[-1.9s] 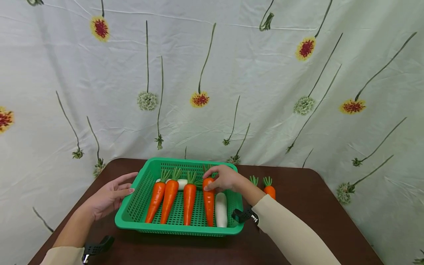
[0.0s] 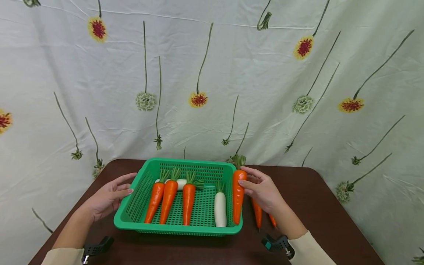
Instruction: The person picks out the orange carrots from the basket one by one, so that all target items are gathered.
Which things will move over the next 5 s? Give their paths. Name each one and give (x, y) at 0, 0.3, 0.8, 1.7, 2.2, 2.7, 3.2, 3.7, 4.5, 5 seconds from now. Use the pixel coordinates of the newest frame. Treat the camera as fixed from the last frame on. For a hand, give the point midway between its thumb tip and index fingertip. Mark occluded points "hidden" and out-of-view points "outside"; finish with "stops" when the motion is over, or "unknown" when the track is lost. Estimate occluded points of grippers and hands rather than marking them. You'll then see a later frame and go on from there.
orange carrot: (238, 195) (247, 194) (260, 199) (279, 205) (286, 205) stops
right hand: (231, 174) (240, 173) (252, 180) (271, 187) (276, 186) (276, 188) stops

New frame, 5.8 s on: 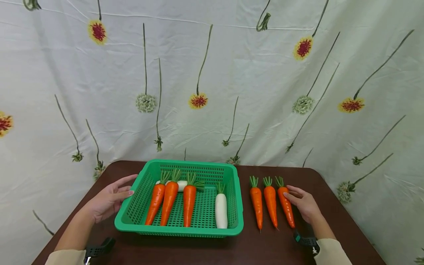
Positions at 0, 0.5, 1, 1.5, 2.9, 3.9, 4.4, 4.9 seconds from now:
right hand: (276, 189) (274, 187) (269, 181) (254, 179) (214, 181) (193, 179) (185, 183) (180, 189)

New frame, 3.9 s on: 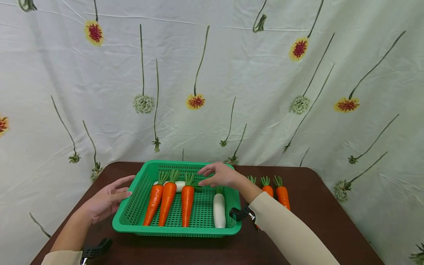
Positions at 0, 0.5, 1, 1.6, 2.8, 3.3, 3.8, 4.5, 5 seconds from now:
orange carrot: (187, 204) (187, 204) (187, 204) (187, 204) (190, 201) (194, 196) (199, 192) (206, 191) (218, 189)
right hand: (190, 179) (183, 183) (178, 190) (175, 192) (178, 186) (182, 180) (188, 175) (196, 172) (208, 170)

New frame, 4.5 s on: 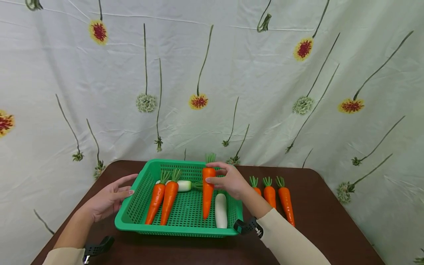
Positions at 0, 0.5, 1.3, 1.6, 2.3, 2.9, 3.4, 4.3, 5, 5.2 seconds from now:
orange carrot: (208, 191) (220, 189) (250, 190) (262, 191) (288, 195) (299, 199) (300, 203) stops
right hand: (199, 172) (210, 170) (243, 170) (254, 172) (280, 176) (289, 181) (288, 186) stops

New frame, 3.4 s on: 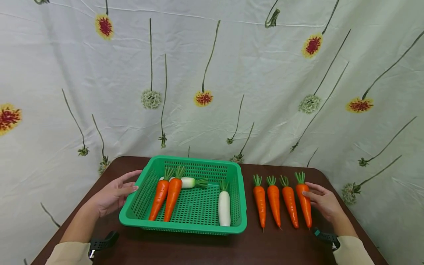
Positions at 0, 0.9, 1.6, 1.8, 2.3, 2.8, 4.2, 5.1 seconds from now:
right hand: (293, 186) (291, 190) (293, 190) (293, 188) (287, 182) (270, 178) (225, 181) (194, 181)

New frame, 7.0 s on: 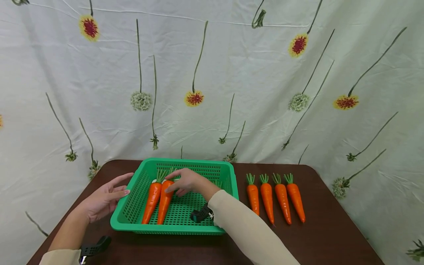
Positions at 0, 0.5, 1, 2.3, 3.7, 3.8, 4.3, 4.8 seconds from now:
orange carrot: (165, 199) (165, 199) (164, 199) (176, 192) (197, 189) (198, 189) (214, 188) (236, 192)
right hand: (158, 186) (156, 186) (156, 186) (163, 176) (184, 171) (186, 171) (204, 169) (225, 173)

